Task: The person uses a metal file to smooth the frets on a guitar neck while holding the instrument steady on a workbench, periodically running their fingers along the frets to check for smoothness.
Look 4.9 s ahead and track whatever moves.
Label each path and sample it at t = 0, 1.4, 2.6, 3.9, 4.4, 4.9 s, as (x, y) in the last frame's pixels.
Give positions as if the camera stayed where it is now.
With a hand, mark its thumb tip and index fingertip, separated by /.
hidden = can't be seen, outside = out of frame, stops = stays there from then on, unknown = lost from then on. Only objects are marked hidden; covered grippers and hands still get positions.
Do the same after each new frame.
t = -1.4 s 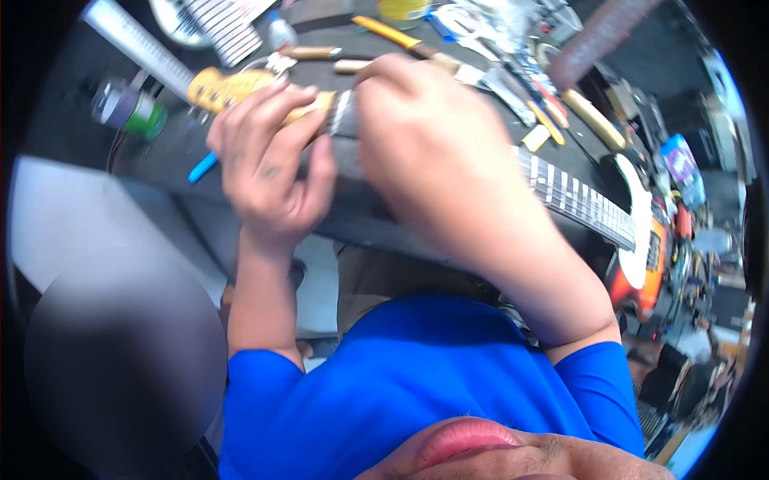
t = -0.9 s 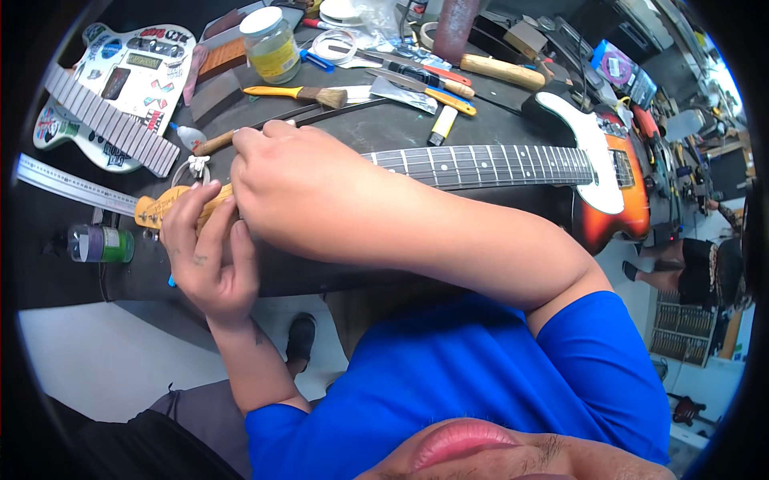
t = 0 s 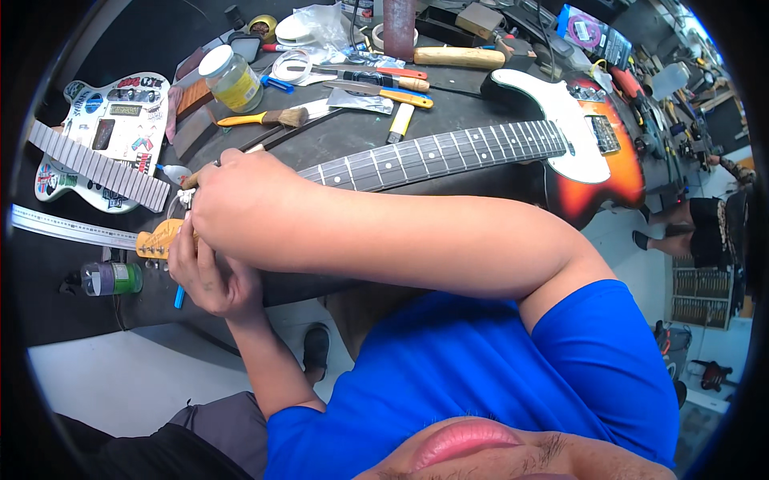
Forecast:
thin dark metal file with blue handle: (354, 76) (365, 76) (280, 205) (246, 221) (246, 219) (264, 212)
left hand: (229, 236)/(205, 223) (218, 253)/(199, 232) (238, 239)/(200, 218) (267, 230)/(162, 233) stops
right hand: (232, 235)/(230, 217) (399, 93)/(397, 84) (368, 176)/(281, 195) (345, 186)/(254, 207) (346, 190)/(254, 205) (354, 190)/(263, 203)

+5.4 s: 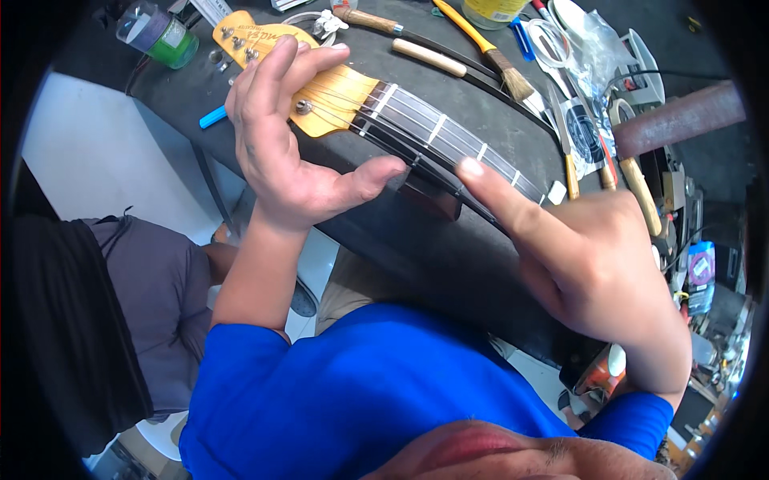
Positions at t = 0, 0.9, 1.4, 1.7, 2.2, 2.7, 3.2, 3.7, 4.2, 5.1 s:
thin dark metal file with blue handle: (457, 174) (462, 177) (463, 177) (463, 176) (441, 163) (418, 151) (396, 134) (464, 178) (427, 149) (575, 132)
left hand: (405, 162)/(281, 35) (410, 168)/(285, 36) (405, 167)/(282, 40) (406, 170)/(279, 38) (404, 166)/(280, 37) (403, 168)/(281, 38) (401, 170)/(277, 36) (411, 168)/(279, 33) (404, 171)/(278, 33) (309, 106)/(297, 68)
right hand: (530, 241)/(454, 161) (540, 245)/(468, 164) (533, 236)/(463, 158) (535, 246)/(464, 162) (536, 231)/(457, 148) (524, 229)/(451, 147) (515, 216)/(436, 139) (541, 241)/(463, 159) (526, 217)/(441, 128) (646, 313)/(651, 313)

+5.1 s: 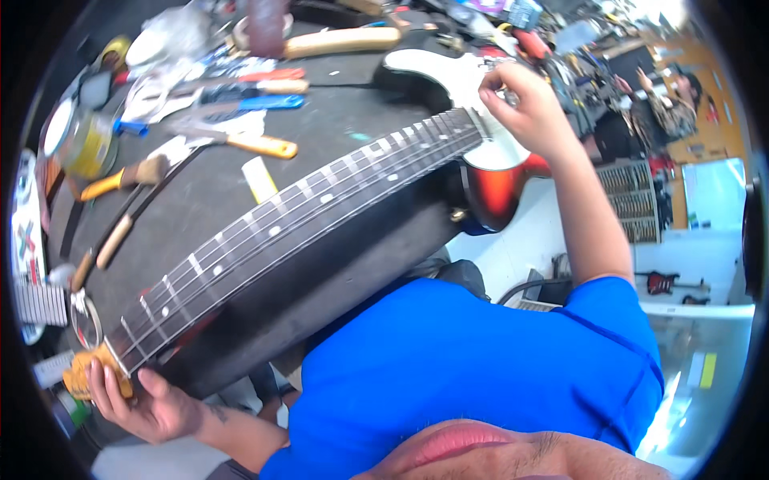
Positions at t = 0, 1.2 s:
left hand: (128, 365)/(102, 364) (147, 324)/(119, 335)
right hand: (483, 94)/(489, 88) (289, 199)/(287, 186)

